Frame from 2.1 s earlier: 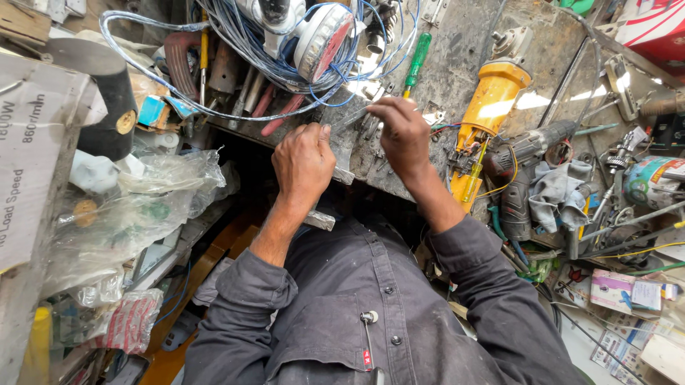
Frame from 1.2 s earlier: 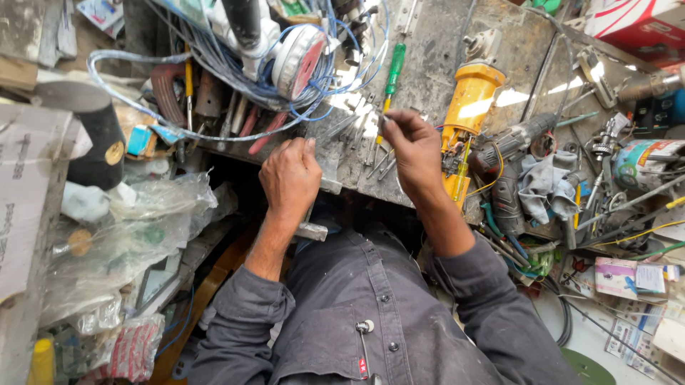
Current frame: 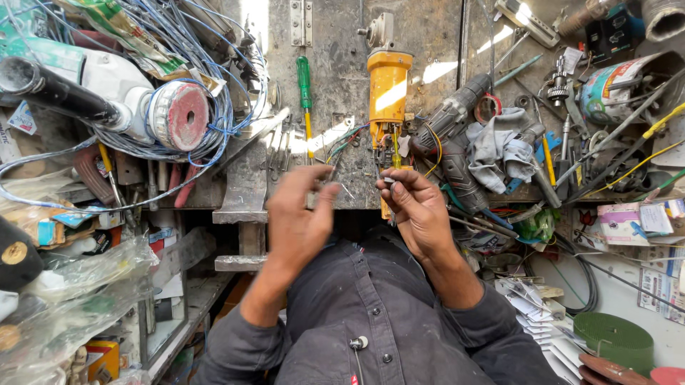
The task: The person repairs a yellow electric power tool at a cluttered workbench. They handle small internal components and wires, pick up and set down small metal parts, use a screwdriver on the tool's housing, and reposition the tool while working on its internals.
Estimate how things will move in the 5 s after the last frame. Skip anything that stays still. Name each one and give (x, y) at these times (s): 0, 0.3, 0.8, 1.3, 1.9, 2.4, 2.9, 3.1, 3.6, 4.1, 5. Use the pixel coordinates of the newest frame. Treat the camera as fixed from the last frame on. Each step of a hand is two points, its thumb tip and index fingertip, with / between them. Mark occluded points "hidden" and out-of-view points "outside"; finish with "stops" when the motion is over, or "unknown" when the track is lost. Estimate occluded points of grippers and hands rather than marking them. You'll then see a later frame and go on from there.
small dark metal brush holder: (389, 181) (393, 189) (397, 194) (393, 187) hidden hidden hidden hidden hidden hidden hidden
left hand: (334, 187)/(327, 169) (391, 199)/(379, 166) (393, 202)/(392, 188) (388, 192)/(393, 181) (380, 127)/(384, 122) (381, 131)/(386, 128) (380, 135)/(387, 126) (379, 136)/(388, 127) (379, 136)/(386, 129) (386, 135)/(388, 131) (381, 140)/(391, 131)
right hand: (396, 185)/(392, 175) (400, 197)/(403, 187) (399, 200)/(409, 190) (400, 191)/(398, 183) (386, 161)/(400, 152) (387, 160)/(398, 155) (390, 161)/(400, 154) stops

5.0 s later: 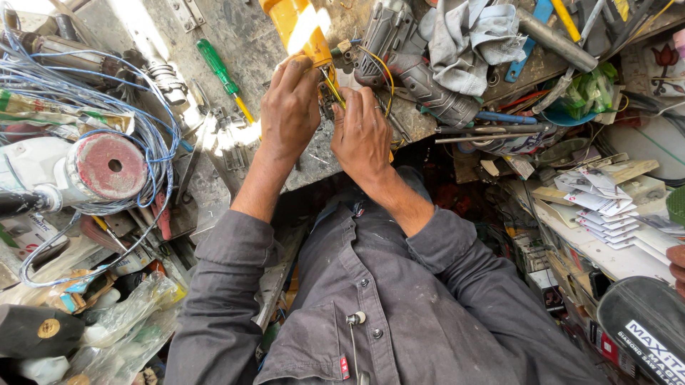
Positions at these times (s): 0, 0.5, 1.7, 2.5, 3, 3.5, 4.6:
yellow angle grinder: (301, 28) (300, 26) (280, 4) (279, 7) (280, 8) (269, 1) (272, 12)
left hand: (312, 86)/(316, 71) (309, 84)/(315, 68) (261, 81)/(260, 73) (239, 74)/(239, 64) (244, 77)/(244, 66) (241, 72)/(236, 40) (318, 132)/(317, 124)
right hand: (336, 106)/(342, 91) (336, 106)/(342, 90) (343, 95)/(347, 78) (340, 92)/(355, 82) (339, 95)/(355, 84) (336, 90)/(347, 79) (335, 88)/(343, 74)

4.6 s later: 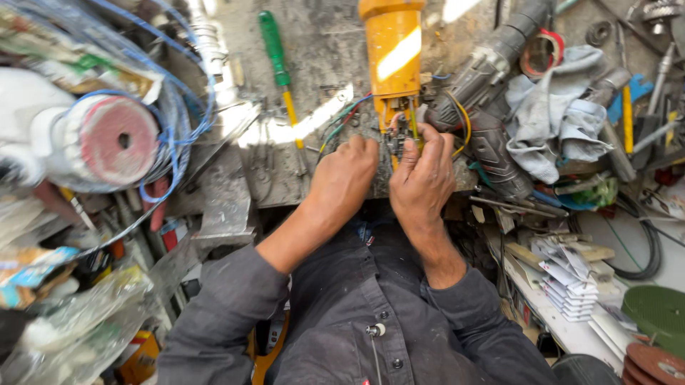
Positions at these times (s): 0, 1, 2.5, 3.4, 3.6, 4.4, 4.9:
green-handled screwdriver: (278, 64) (278, 64) (351, 85) (344, 75) (354, 72) (335, 90) (336, 82)
left hand: (361, 163)/(364, 156) (290, 50)/outside (399, 92)/(388, 67) (357, 60)/(379, 78) (371, 62)/(388, 64) (335, 63)/(362, 58) (329, 72)/(362, 65)

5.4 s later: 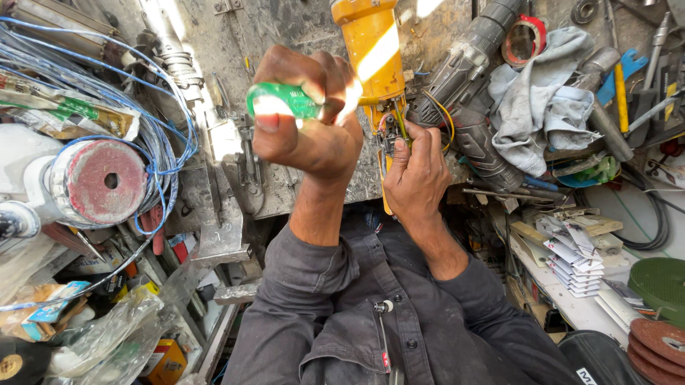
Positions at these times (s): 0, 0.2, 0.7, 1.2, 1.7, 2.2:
green-handled screwdriver: (294, 103) (353, 96) (217, 15) (296, 75) (296, 128) (297, 190)
yellow angle grinder: (371, 51) (372, 24) (373, 55) (373, 60) (374, 61) (374, 77)
left hand: (280, 113)/(322, 107) (376, 111)/(384, 99) (236, 35)/(236, 35) (308, 80)/(281, 57) (376, 119)/(381, 108) (371, 131)/(368, 116)
right hand: (400, 140)/(406, 123) (402, 151)/(402, 125) (397, 145)/(405, 130) (390, 149)/(402, 133) (386, 154)/(398, 137) (374, 160)/(399, 141)

